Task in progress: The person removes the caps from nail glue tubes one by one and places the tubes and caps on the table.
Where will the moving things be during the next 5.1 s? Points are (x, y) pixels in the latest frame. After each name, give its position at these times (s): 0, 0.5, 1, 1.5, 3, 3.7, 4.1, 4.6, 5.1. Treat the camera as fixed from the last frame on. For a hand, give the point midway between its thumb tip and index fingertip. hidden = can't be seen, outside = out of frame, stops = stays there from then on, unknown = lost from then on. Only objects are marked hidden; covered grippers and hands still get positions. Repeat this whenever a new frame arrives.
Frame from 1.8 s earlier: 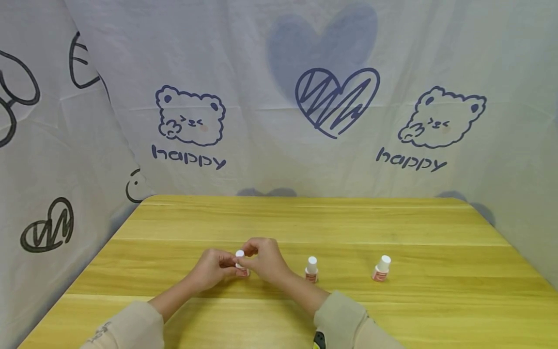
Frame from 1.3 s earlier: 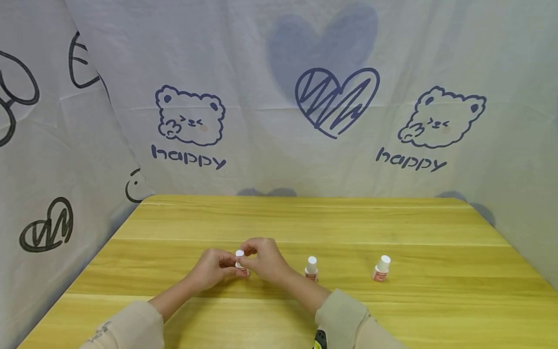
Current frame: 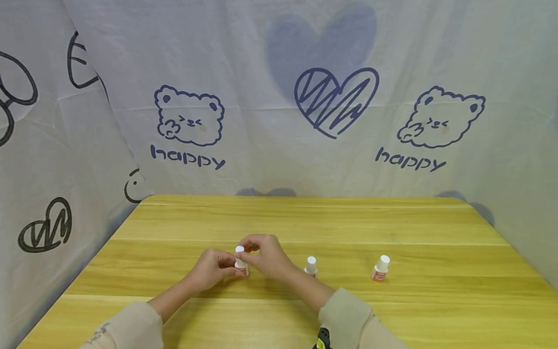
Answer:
white nail glue cap: (240, 252) (241, 252) (245, 251) (248, 250) (261, 261) (259, 262) stops
right hand: (237, 248) (238, 249) (242, 246) (245, 246) (255, 260) stops

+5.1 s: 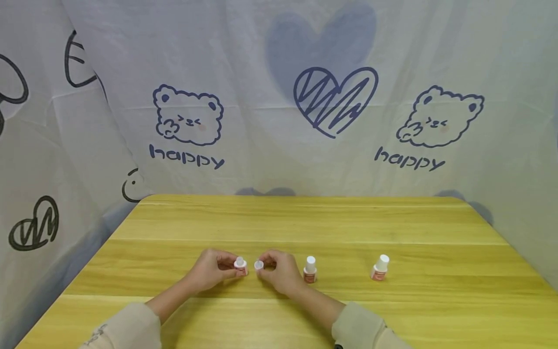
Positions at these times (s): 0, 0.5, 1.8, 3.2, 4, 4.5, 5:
left hand: (244, 264) (243, 262) (251, 237) (299, 269) (309, 266) stops
right hand: (256, 262) (260, 260) (283, 234) (307, 252) (307, 256) stops

